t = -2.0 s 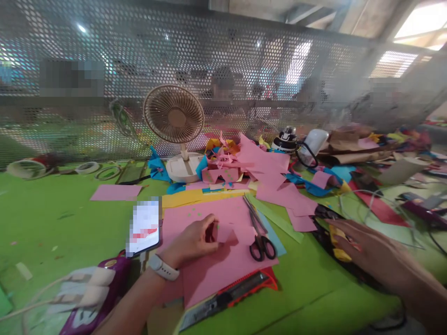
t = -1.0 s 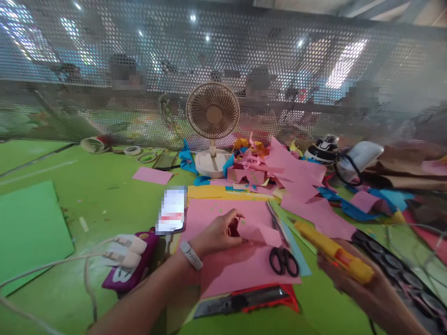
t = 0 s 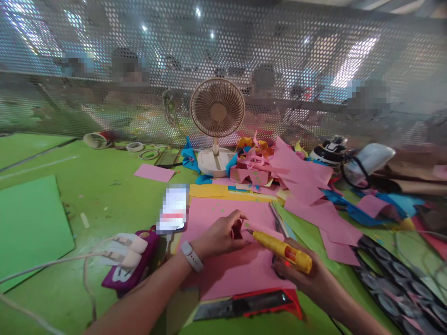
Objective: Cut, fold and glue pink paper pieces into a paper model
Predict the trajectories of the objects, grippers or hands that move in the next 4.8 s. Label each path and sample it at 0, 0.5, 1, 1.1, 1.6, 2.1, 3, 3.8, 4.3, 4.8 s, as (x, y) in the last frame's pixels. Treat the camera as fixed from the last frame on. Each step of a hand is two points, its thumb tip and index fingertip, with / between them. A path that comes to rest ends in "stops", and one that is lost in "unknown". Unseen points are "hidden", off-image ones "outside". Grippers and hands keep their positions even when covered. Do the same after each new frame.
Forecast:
yellow hot glue gun: (281, 249) (281, 248) (282, 249) (282, 249) (282, 249) (282, 249) (407, 273) (396, 280) stops
folded pink paper piece: (251, 230) (251, 229) (252, 230) (252, 230) (252, 230) (252, 230) (260, 233) stops
metal tweezers: (279, 221) (279, 221) (279, 221) (279, 221) (279, 221) (279, 221) (279, 221) (280, 215) (298, 209) (291, 212)
left hand: (249, 245)/(249, 225) (249, 244)/(250, 226) (249, 244)/(250, 226) (248, 244)/(250, 227) (248, 245)/(250, 227) (248, 244)/(250, 227) (251, 239)/(250, 220) (244, 214)/(241, 223) stops
right hand: (273, 264)/(282, 265) (273, 263)/(279, 263) (274, 264)/(280, 264) (274, 263)/(280, 264) (273, 264)/(281, 265) (273, 265)/(280, 266) (408, 292)/(414, 282) (285, 225)/(286, 226) (301, 208)/(287, 202) (290, 207)/(286, 211)

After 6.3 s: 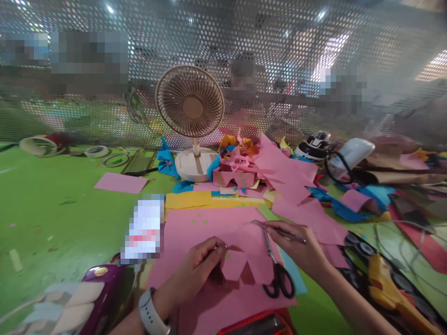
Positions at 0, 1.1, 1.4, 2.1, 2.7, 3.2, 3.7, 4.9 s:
folded pink paper piece: (246, 265) (247, 276) (247, 277) (240, 269) (236, 266) (237, 265) (238, 264) (238, 268)
metal tweezers: (281, 233) (234, 226) (218, 219) (225, 218) (251, 251) (254, 254) (255, 253) (253, 242)
left hand: (226, 247)/(224, 263) (228, 256)/(228, 271) (228, 258)/(229, 272) (223, 248)/(221, 267) (218, 245)/(220, 263) (214, 240)/(219, 264) (214, 242)/(217, 263) (216, 248)/(218, 266)
right hand: (270, 232)/(263, 226) (228, 227)/(228, 226) (215, 220)/(214, 220) (222, 217)/(222, 214) (244, 245)/(242, 238) (244, 251)/(240, 245) (247, 250)/(245, 246) (248, 234)/(249, 229)

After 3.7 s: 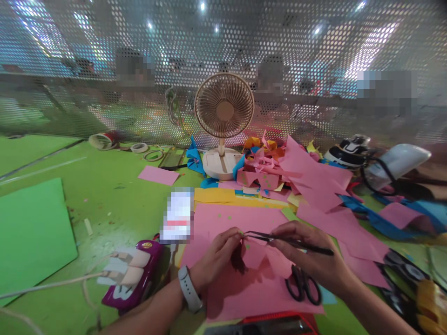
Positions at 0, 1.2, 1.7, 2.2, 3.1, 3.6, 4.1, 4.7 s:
folded pink paper piece: (264, 255) (265, 259) (267, 259) (265, 257) (265, 256) (266, 257) (265, 259) (258, 247)
metal tweezers: (289, 242) (284, 233) (299, 250) (298, 249) (296, 250) (303, 249) (288, 246) (284, 237)
left hand: (242, 231)/(244, 251) (243, 237)/(245, 254) (249, 259)/(250, 244) (247, 258)/(254, 245) (255, 253)/(252, 248) (257, 251)/(252, 246) (258, 263)/(258, 253) (258, 250)/(249, 224)
right hand: (275, 243)/(272, 239) (275, 229)/(276, 225) (290, 247)/(289, 240) (289, 246)/(287, 240) (285, 247)/(284, 241) (296, 240)/(294, 239) (271, 256)/(265, 242) (268, 249)/(263, 233)

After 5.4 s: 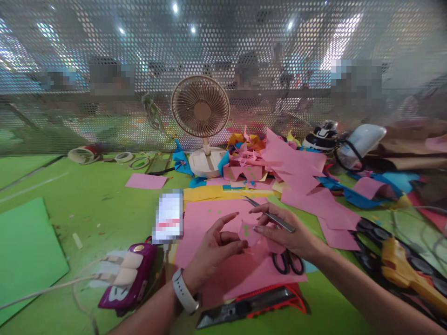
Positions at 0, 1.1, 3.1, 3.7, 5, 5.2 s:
yellow hot glue gun: (398, 262) (398, 262) hidden (260, 229) (258, 241) (257, 244)
folded pink paper piece: (253, 237) (226, 195) (234, 210) (239, 210) stops
metal tweezers: (270, 215) (265, 224) (253, 239) stops
left hand: (245, 243)/(238, 215) (211, 210)/(201, 194) (222, 219)/(216, 205) (225, 220)/(220, 204) stops
right hand: (258, 228)/(253, 213) (268, 232)/(258, 222) unknown

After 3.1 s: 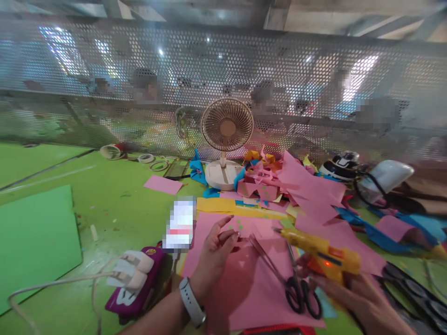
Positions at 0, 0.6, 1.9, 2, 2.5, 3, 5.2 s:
yellow hot glue gun: hidden (282, 250) (281, 264) (280, 268) (280, 273) (275, 279) outside
folded pink paper piece: (251, 227) (256, 228) (259, 229) (259, 229) (259, 230) (260, 231) (250, 221)

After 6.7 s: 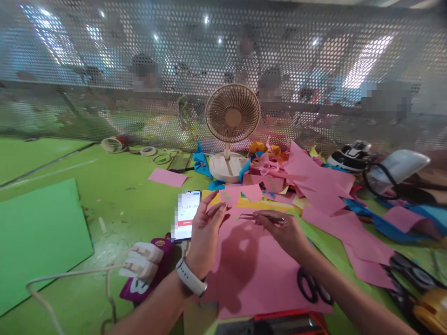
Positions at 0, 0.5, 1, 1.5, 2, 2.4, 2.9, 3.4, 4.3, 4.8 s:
folded pink paper piece: (240, 195) (243, 198) (240, 197) (239, 195) (238, 195) (255, 215) (253, 213) (253, 215) (259, 220) (258, 218)
metal tweezers: (262, 218) (261, 218) (263, 218) (250, 216) (255, 212) (271, 223) (277, 224) (279, 225) (287, 228) (291, 223)
left hand: (225, 207)/(215, 192) (227, 209)/(220, 194) (227, 209)/(219, 195) (225, 207)/(215, 193) (223, 206)/(215, 194) (242, 220)/(232, 207) (243, 223)/(233, 211) (242, 223)/(232, 211) (249, 227)/(239, 213) (248, 227)/(237, 210)
right hand: (258, 218)/(253, 216) (258, 216)/(252, 219) (260, 216)/(255, 219) (249, 217)/(244, 219) (257, 206)/(250, 212) (278, 219)/(274, 220) (284, 219)/(274, 222) (286, 221)/(275, 222) (288, 226)/(281, 225) (293, 220)/(284, 219)

